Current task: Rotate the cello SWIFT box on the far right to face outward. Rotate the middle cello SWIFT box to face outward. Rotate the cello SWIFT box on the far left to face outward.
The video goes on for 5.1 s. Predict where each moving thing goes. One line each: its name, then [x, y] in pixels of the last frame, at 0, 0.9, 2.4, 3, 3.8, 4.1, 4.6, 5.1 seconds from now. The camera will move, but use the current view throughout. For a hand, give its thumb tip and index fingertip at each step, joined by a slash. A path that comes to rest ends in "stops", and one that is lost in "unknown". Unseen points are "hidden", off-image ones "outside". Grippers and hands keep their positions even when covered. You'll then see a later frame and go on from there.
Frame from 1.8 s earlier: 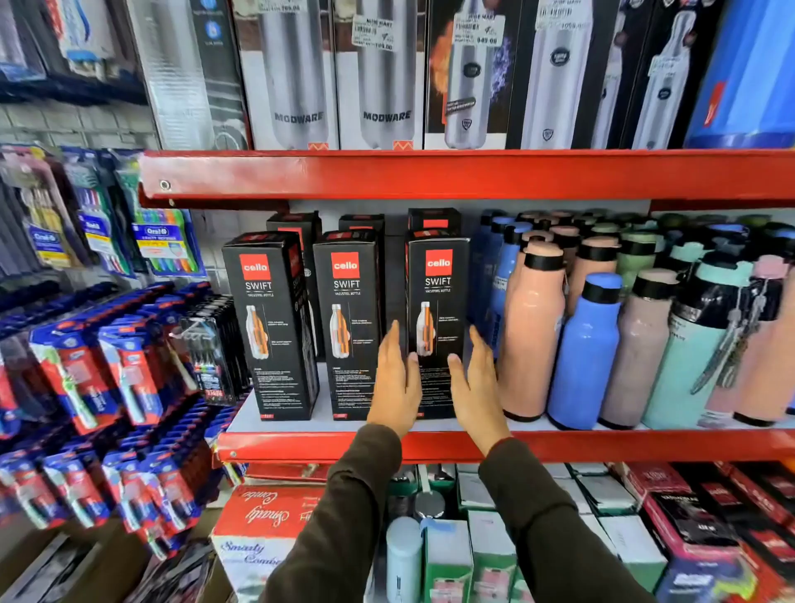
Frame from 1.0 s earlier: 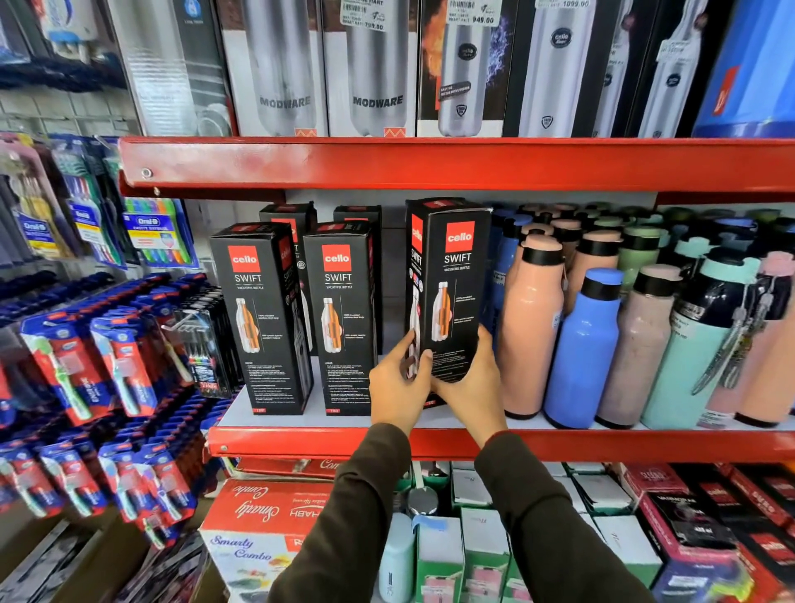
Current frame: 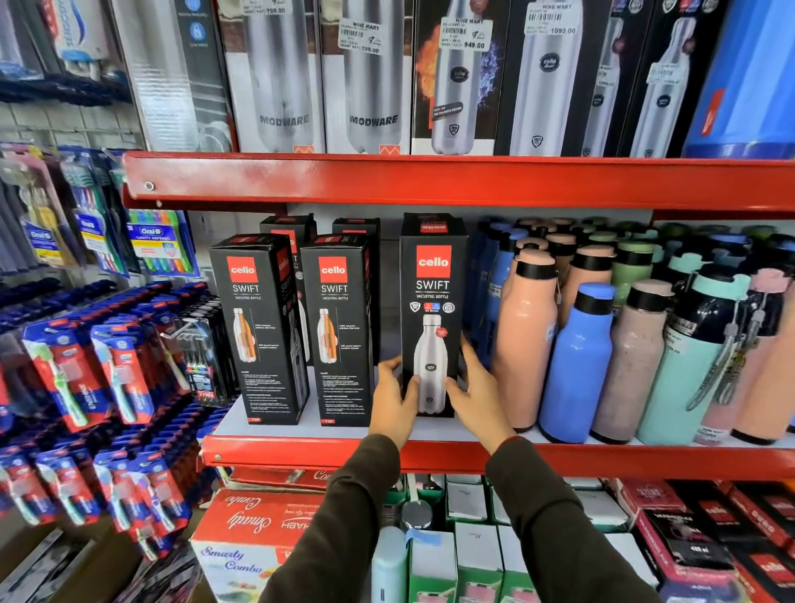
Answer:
black cello SWIFT bottle box: [340, 332] [340, 332] [351, 305] [338, 321] [351, 329] stops
left hand: [415, 377]/[404, 360] [421, 381]/[405, 366] [326, 357]/[319, 344] [316, 368]/[312, 350] [327, 377]/[320, 359] [328, 378]/[316, 357] [249, 372]/[227, 352] [240, 372]/[242, 351]
right hand: [447, 380]/[456, 330] [446, 386]/[460, 344] [315, 379]/[375, 332] [348, 381]/[376, 333] [368, 382]/[381, 344] [369, 384]/[377, 364] [299, 387]/[302, 364] [267, 400]/[288, 357]

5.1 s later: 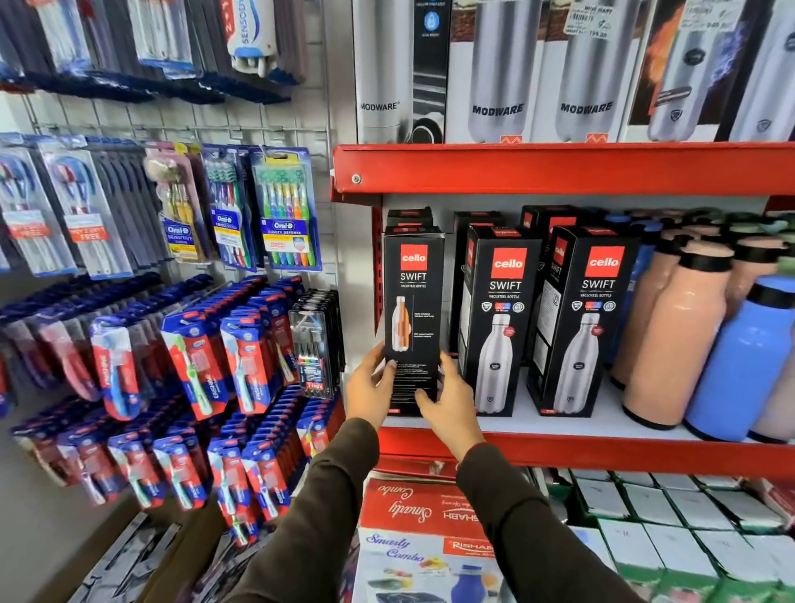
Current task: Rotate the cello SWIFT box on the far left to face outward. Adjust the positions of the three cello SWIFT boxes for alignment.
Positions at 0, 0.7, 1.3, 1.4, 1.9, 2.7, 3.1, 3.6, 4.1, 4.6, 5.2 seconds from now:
black cello SWIFT bottle box: [412, 323] [404, 308] [394, 315] [394, 317] [407, 323] [407, 331] stops
left hand: [391, 365]/[386, 344] [375, 336]/[374, 314] [382, 351]/[371, 337] [382, 354]/[372, 341] [388, 358]/[380, 346] [381, 376]/[374, 355] [381, 378]/[374, 358] [472, 373]/[468, 340] [477, 356]/[467, 338] [474, 369]/[464, 352] [485, 375]/[464, 352]
right hand: [420, 393]/[434, 350] [390, 377]/[428, 330] [413, 367]/[426, 324] [415, 370]/[425, 327] [422, 375]/[434, 336] [430, 376]/[432, 354] [431, 380]/[433, 358] [525, 364]/[538, 340] [517, 363]/[519, 349] [529, 379]/[527, 362] [543, 384]/[537, 365]

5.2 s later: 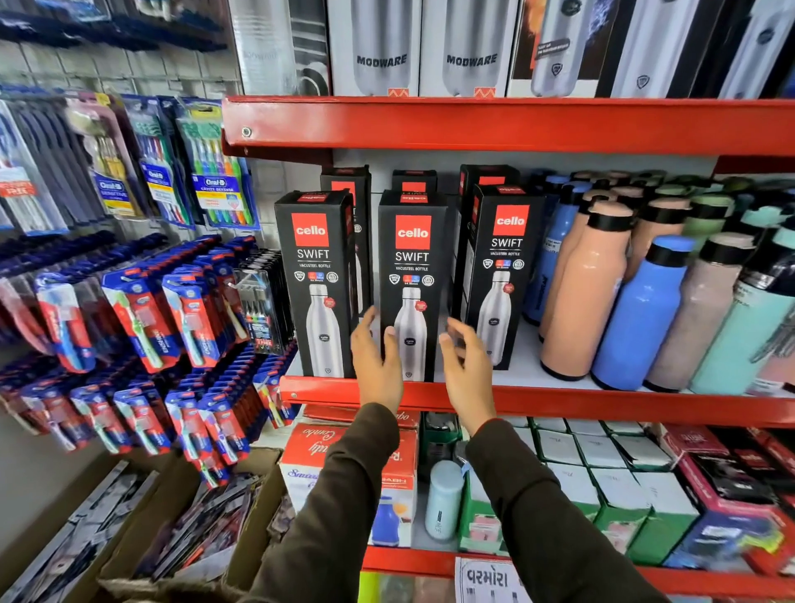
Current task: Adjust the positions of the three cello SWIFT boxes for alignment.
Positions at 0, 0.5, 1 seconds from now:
left hand: [391, 328]/[376, 307] [483, 328]/[479, 298] [478, 318]/[463, 303]
right hand: [445, 336]/[445, 320] [522, 324]/[540, 305] [520, 324]/[522, 310]

